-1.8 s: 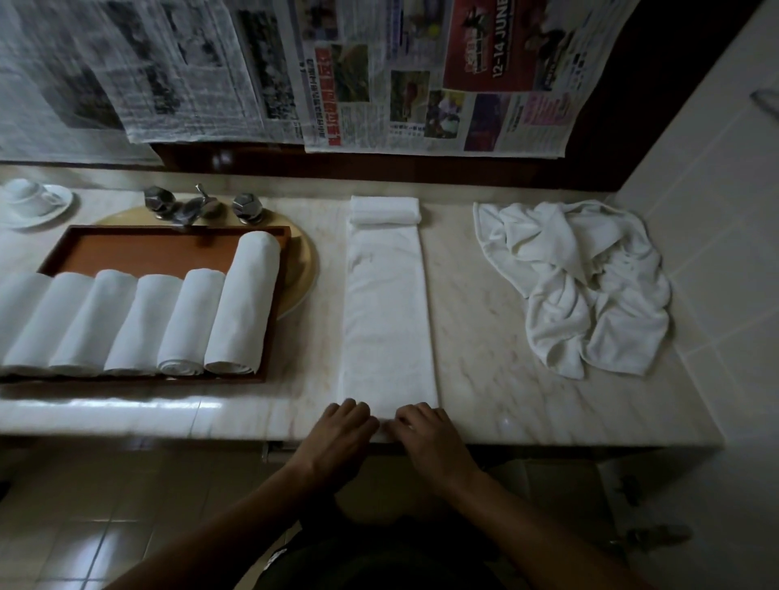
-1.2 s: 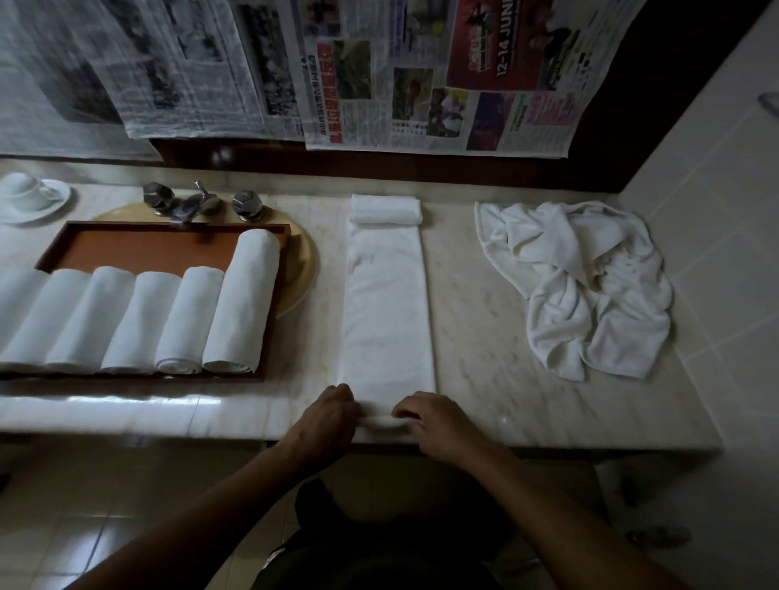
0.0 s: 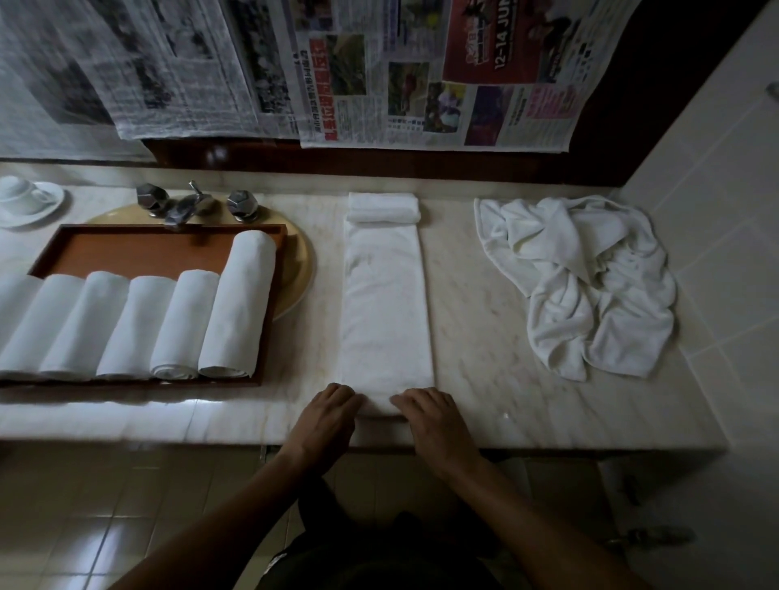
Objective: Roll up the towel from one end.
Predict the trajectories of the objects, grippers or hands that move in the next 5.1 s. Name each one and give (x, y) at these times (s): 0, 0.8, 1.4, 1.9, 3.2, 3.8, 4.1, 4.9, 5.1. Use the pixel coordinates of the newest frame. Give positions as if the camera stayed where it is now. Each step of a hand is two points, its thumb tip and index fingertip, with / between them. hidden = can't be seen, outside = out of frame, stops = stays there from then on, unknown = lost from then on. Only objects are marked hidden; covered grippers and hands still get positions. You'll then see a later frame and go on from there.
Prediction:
white hand towel: (386, 307) (384, 304) (383, 314) (381, 308) (384, 321) (384, 313) (384, 308) (380, 324) (380, 322)
left hand: (347, 424)/(362, 408) (365, 431)/(363, 396) (354, 445)/(358, 413) (356, 407)/(342, 403) (352, 428)/(352, 406) (349, 390)/(345, 387) (364, 439)/(370, 386) (355, 407)/(353, 394) (349, 392)/(346, 385)
right hand: (415, 422)/(395, 402) (410, 426)/(393, 405) (410, 427)/(394, 409) (411, 413)/(404, 396) (405, 426)/(404, 410) (406, 434)/(386, 397) (403, 423)/(389, 384) (407, 401)/(401, 384) (406, 394)/(403, 380)

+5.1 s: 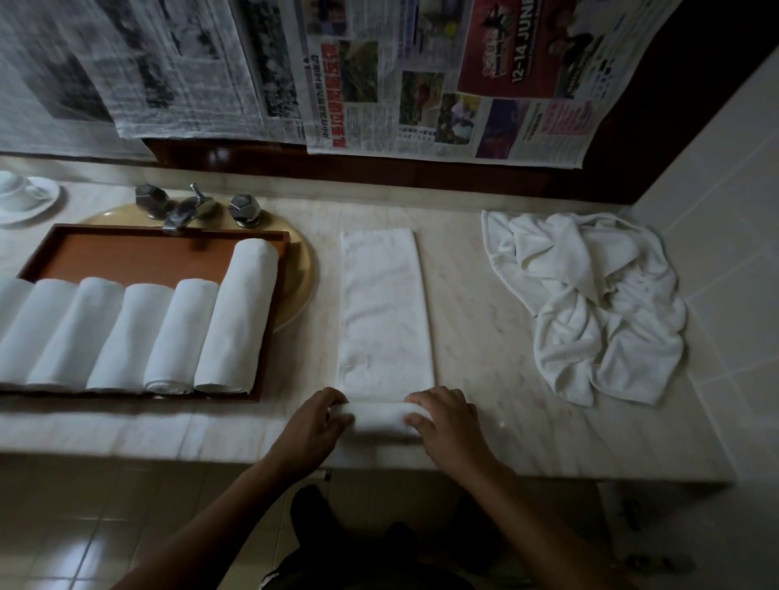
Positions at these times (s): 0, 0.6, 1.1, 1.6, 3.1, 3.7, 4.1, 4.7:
white hand towel: (385, 341) (384, 327) (385, 351) (388, 357) (384, 345) (386, 362) (387, 369) (384, 351)
left hand: (351, 413)/(348, 406) (352, 453)/(366, 389) (369, 441)/(369, 401) (366, 427)/(348, 400) (363, 432)/(371, 396) (365, 448)/(367, 398) (363, 416)/(354, 416) (357, 393)/(346, 375)
right hand: (409, 416)/(406, 401) (404, 439)/(387, 397) (395, 440)/(395, 405) (398, 412)/(397, 401) (405, 291)/(412, 277) (412, 459)/(396, 409) (412, 448)/(404, 410) (404, 447)/(389, 402)

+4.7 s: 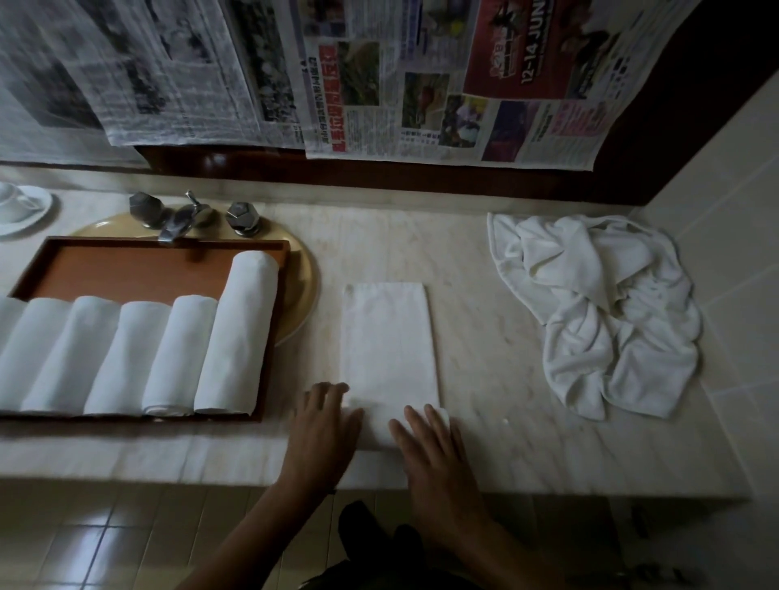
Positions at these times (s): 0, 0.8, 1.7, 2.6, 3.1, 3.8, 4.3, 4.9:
white hand towel: (389, 369) (383, 371) (381, 378) (379, 388) (372, 407) (371, 381) (366, 365) (349, 431)
left hand: (361, 413)/(350, 393) (368, 441)/(373, 386) (359, 423)/(348, 388) (358, 439)/(364, 384) (351, 442)/(345, 404) (340, 383)/(329, 367) (341, 368)/(324, 364) (317, 395)/(316, 396)
right hand: (411, 469)/(395, 421) (398, 436)/(401, 390) (388, 455)/(383, 417) (395, 441)/(385, 388) (386, 436)/(386, 403) (388, 430)/(369, 368) (382, 389)/(366, 341) (355, 413)/(360, 380)

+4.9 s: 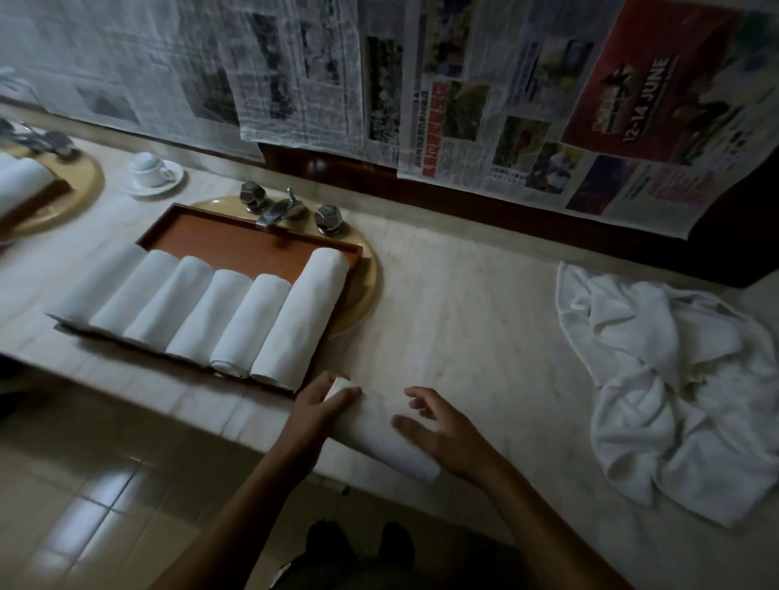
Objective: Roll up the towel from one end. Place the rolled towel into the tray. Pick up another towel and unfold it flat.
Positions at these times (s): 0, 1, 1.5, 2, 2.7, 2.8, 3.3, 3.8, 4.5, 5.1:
white hand towel: (380, 432) (123, 360) (127, 232) (165, 231) (165, 236) (163, 236) (157, 235) (157, 235) hidden hidden
white hand towel with small label: (637, 381) (637, 381) (637, 381) (637, 381) (637, 381) (637, 381) (637, 381) (637, 381) (637, 381) (658, 386)
left hand: (360, 389)/(357, 391) (66, 353)/(93, 324) (84, 211)/(98, 209) (143, 200)/(147, 216) (124, 226)/(138, 232) (121, 227)/(135, 233) (84, 229)/(97, 221) (163, 295)/(177, 290) (453, 410)/(466, 410) (581, 390)/(590, 388)
right hand: (391, 415)/(400, 388) (163, 336)/(188, 330) (157, 229)/(173, 215) (183, 211)/(206, 238) (193, 246)/(206, 253) (193, 248)/(203, 259) (164, 258)/(182, 250) (226, 383)/(244, 364) (519, 555)/(533, 536) (595, 455)/(624, 458)

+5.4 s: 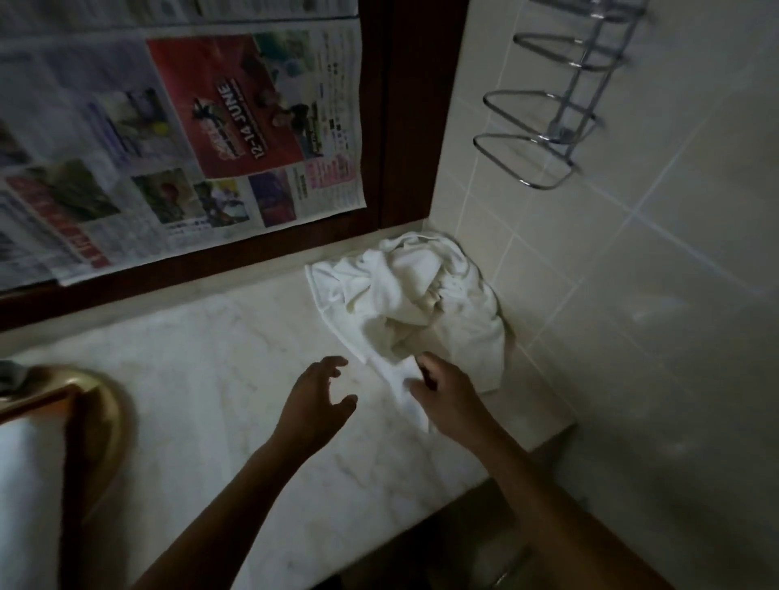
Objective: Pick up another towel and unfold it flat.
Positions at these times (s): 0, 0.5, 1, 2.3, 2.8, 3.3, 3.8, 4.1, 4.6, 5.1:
white hand towel with small label: (399, 341) (424, 338) (238, 469) (242, 556) outside (274, 535) (314, 570) outside (307, 576) (294, 468)
left hand: (357, 399)/(346, 365) (414, 363)/(407, 336) (129, 443)/(160, 421) outside outside outside outside outside outside (98, 411)/(97, 416)
right hand: (407, 379)/(415, 381) (489, 316)/(470, 322) (358, 405)/(349, 376) (242, 584)/(219, 571) outside (338, 550)/(362, 546) outside outside (382, 516)/(390, 502) (330, 329)/(333, 330)

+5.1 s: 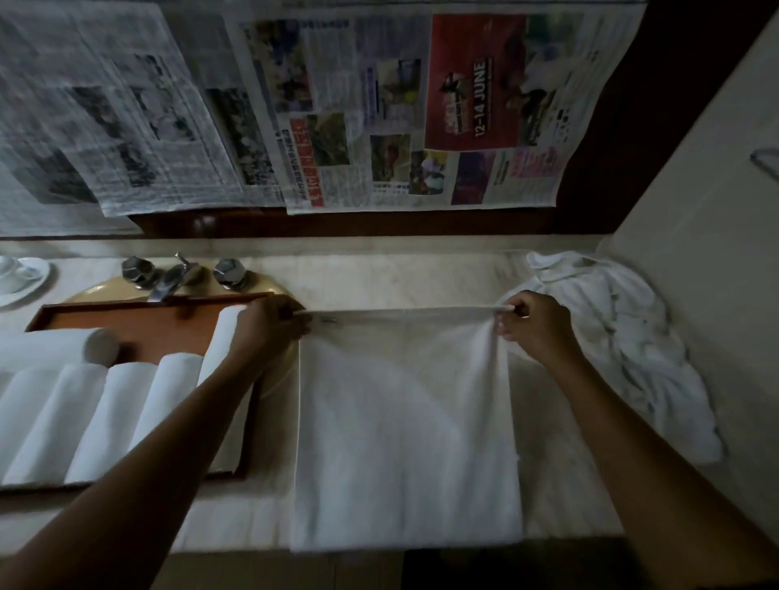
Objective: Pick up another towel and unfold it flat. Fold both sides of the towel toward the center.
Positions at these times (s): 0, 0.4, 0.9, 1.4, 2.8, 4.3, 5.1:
white hand towel with small label: (405, 428) (399, 398) (404, 393) (401, 403) (401, 403) (375, 429) (379, 432)
left hand: (308, 316)/(305, 320) (325, 241)/(325, 245) (356, 268)/(345, 246) (348, 270)/(337, 254) (371, 452)/(362, 415) (490, 391)/(467, 362) (490, 382)/(482, 377)
right hand: (499, 314)/(502, 316) (473, 246)/(473, 250) (444, 266)/(462, 242) (442, 264)/(451, 252) (431, 428)/(434, 395) (464, 284)/(462, 270) (469, 247)/(463, 249)

